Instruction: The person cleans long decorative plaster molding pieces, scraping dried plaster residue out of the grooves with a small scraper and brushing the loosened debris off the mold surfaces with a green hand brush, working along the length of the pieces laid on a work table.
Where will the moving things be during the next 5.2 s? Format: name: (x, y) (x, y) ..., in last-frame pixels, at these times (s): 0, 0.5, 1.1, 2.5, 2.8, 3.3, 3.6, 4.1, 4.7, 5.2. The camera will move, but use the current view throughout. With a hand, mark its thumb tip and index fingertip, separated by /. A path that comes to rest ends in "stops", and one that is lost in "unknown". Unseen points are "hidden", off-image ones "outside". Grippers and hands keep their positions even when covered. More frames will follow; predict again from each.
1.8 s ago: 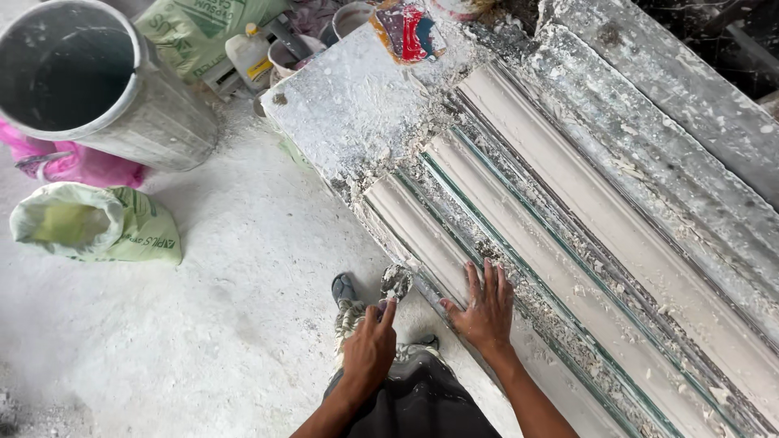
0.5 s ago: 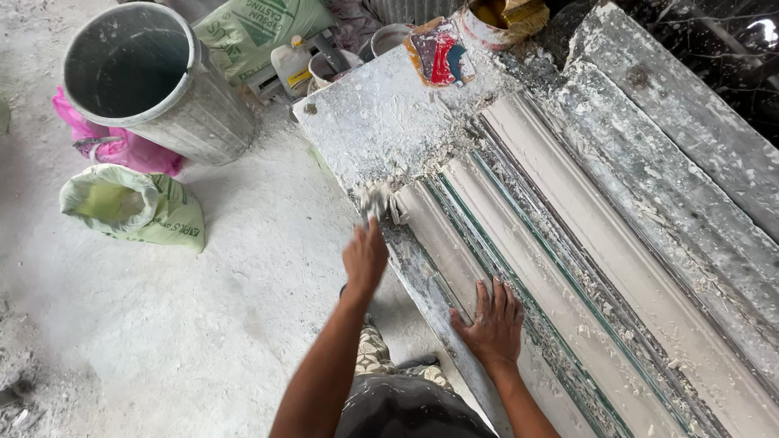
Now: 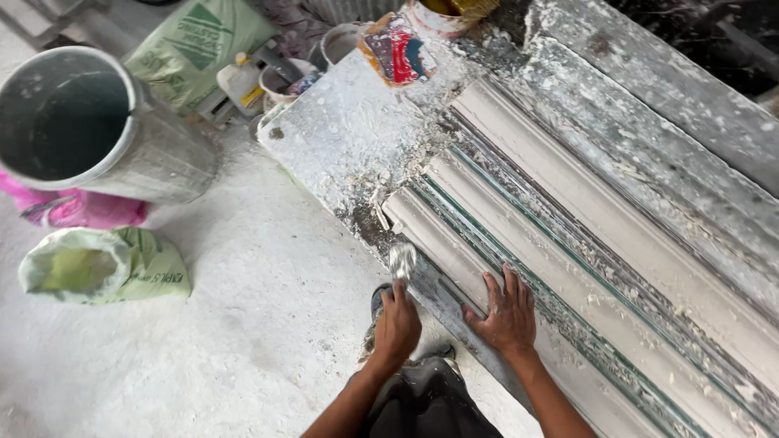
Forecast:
small metal scraper with purple handle: (400, 269) (410, 257) (478, 348) (431, 293) (451, 306) (445, 290) (470, 311) (505, 340) (505, 336) (566, 396)
left hand: (405, 293)/(399, 276) (406, 282)/(408, 278) (455, 343)/(474, 326) (424, 326)/(428, 322) (421, 302)/(426, 290) (420, 277)/(443, 283) (441, 291)/(470, 304) (479, 314)/(501, 328) (476, 315)/(501, 327) (534, 371)/(562, 387)
right hand: (466, 308)/(487, 271) (487, 315)/(499, 300) (483, 370)/(492, 346) (421, 340)/(447, 306) (526, 425)/(556, 424) (568, 433)/outside (565, 430)/outside (567, 428)/outside outside outside

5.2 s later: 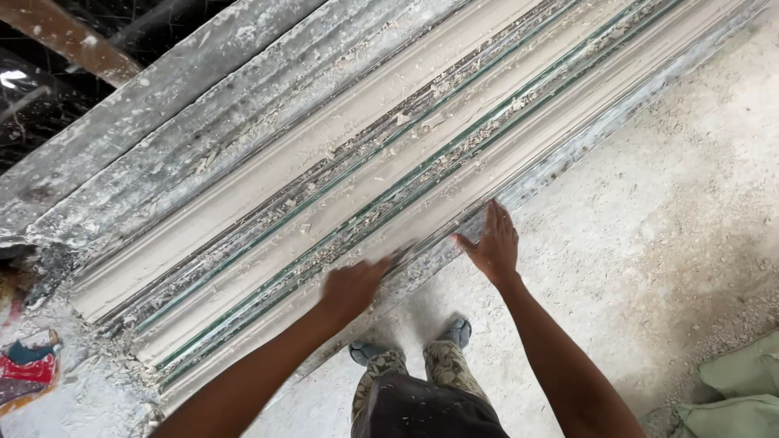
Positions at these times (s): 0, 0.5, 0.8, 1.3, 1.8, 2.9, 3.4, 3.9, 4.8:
small metal scraper with purple handle: (393, 258) (443, 216) (392, 255) (446, 221) (484, 195) (606, 100) (650, 69) (653, 68) (658, 62)
left hand: (368, 282)/(384, 260) (423, 226)/(436, 211) (374, 270)/(384, 253) (425, 240)/(436, 218) (460, 215)/(473, 193) (585, 116)/(590, 106) (628, 82)/(634, 69) (637, 82)/(645, 65) (652, 73)/(654, 59)
right hand: (453, 234)/(491, 198) (468, 233)/(486, 204) (490, 212)/(505, 181) (541, 187)/(547, 164) (575, 168)/(582, 147) (646, 112)/(644, 90) (657, 104)/(654, 93) (683, 86)/(684, 58) (712, 37)/outside

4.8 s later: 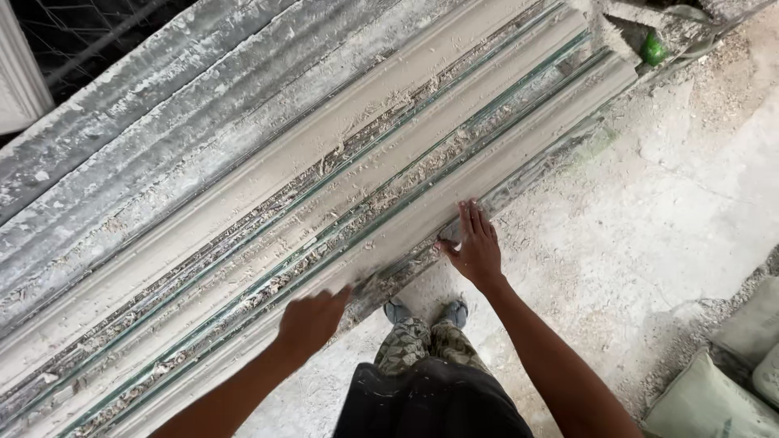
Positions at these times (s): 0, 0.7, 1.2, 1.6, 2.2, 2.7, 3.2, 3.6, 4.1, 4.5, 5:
small metal scraper with purple handle: (358, 286) (450, 234) (446, 226) (553, 146) (616, 114) (436, 252) outside outside outside outside outside
left hand: (345, 302)/(355, 281) (422, 254)/(434, 231) (427, 253)/(434, 231) (513, 193)/(522, 167) (608, 149)/(608, 123) (447, 282)/(420, 263) (379, 418)/(363, 421) outside outside outside outside
right hand: (437, 242)/(464, 199) (446, 246)/(472, 202) (487, 229)/(493, 208) (573, 171)/(577, 160) (594, 149)/(583, 146) (538, 232)/(544, 233) (397, 324)/(405, 318) (316, 429)/(317, 419) outside outside outside

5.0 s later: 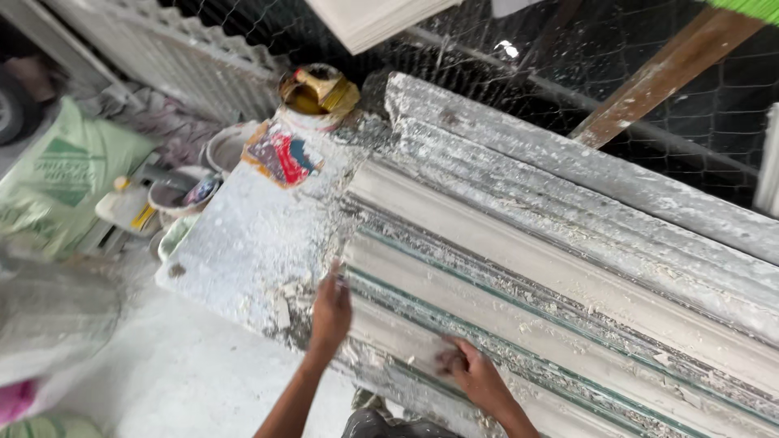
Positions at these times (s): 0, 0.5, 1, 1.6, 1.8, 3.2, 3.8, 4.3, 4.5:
small metal scraper with purple handle: (337, 269) (313, 182) (310, 189) stops
green hand brush: (749, 7) (749, 7) (749, 7) (623, 164) (443, 275) (352, 156) (356, 174) (456, 214) (402, 195)
left hand: (346, 285)/(338, 264) (318, 196)/(302, 181) (532, 89)/(535, 68) (600, 178)/(598, 146) (447, 263)/(440, 263) (367, 151)/(358, 152) (387, 167)/(388, 172) (459, 206)/(450, 184) (417, 181)/(409, 181)
right hand: (448, 361)/(447, 343) (503, 351)/(494, 356) outside (692, 158)/(688, 147) (518, 289)/(519, 276) (549, 321)/(566, 306) (545, 319)/(562, 308) stops

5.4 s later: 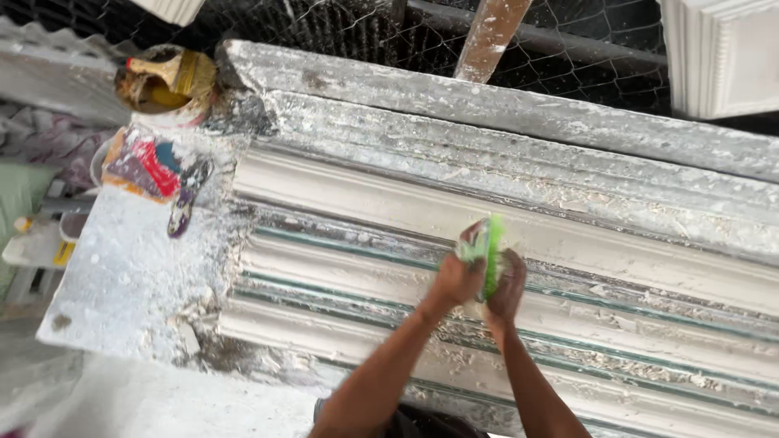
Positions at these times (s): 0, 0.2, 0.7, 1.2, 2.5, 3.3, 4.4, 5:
green hand brush: (483, 253) (234, 193) (320, 228) (218, 234) (73, 268) (119, 270) (284, 280) (252, 315)
left hand: (467, 252)/(458, 219) (257, 204)/(233, 179) (321, 231)/(304, 197) (211, 244)/(213, 235) (77, 258)/(80, 278) (127, 279)/(99, 244) (279, 287)/(274, 267) (273, 320)/(247, 290)
right hand: (512, 270)/(508, 253) (539, 298)/(539, 287) (504, 286)/(507, 265) (408, 324)/(421, 302) (312, 323)/(313, 300) (372, 331)/(382, 309) (491, 344)/(497, 327) (590, 383)/(594, 361)

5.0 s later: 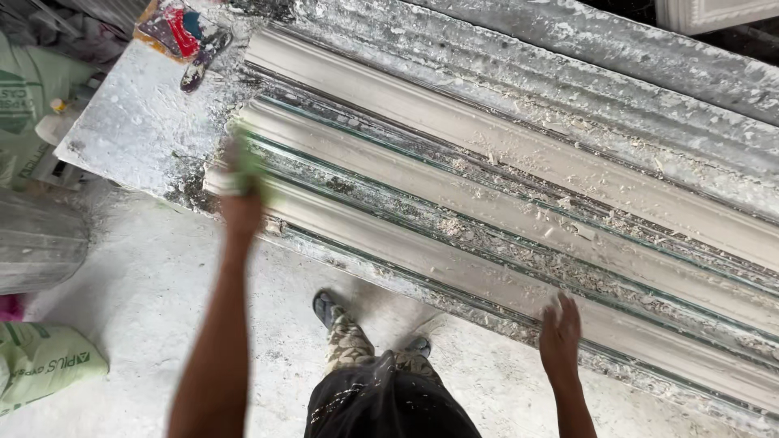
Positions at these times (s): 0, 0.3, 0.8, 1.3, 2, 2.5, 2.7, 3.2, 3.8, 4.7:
green hand brush: (243, 164) (373, 266) (205, 247) (220, 275) (148, 250) (189, 209) (179, 166) (76, 71) (243, 181) (516, 264)
left hand: (261, 171)/(243, 143) (354, 264)/(359, 244) (206, 250)/(164, 227) (210, 288)/(183, 273) (134, 263)/(116, 244) (174, 212)/(185, 206) (169, 153)/(174, 164) (70, 73)/(70, 64) (252, 195)/(240, 166) (502, 248)/(495, 228)
right hand: (550, 308)/(559, 294) (554, 365)/(545, 363) (469, 343)/(465, 336) (293, 262)/(282, 241) (231, 229)/(204, 227) (198, 125)/(194, 119) (265, 137)/(266, 127) (364, 227)/(368, 218) (431, 295)/(430, 299) (564, 275)/(566, 267)

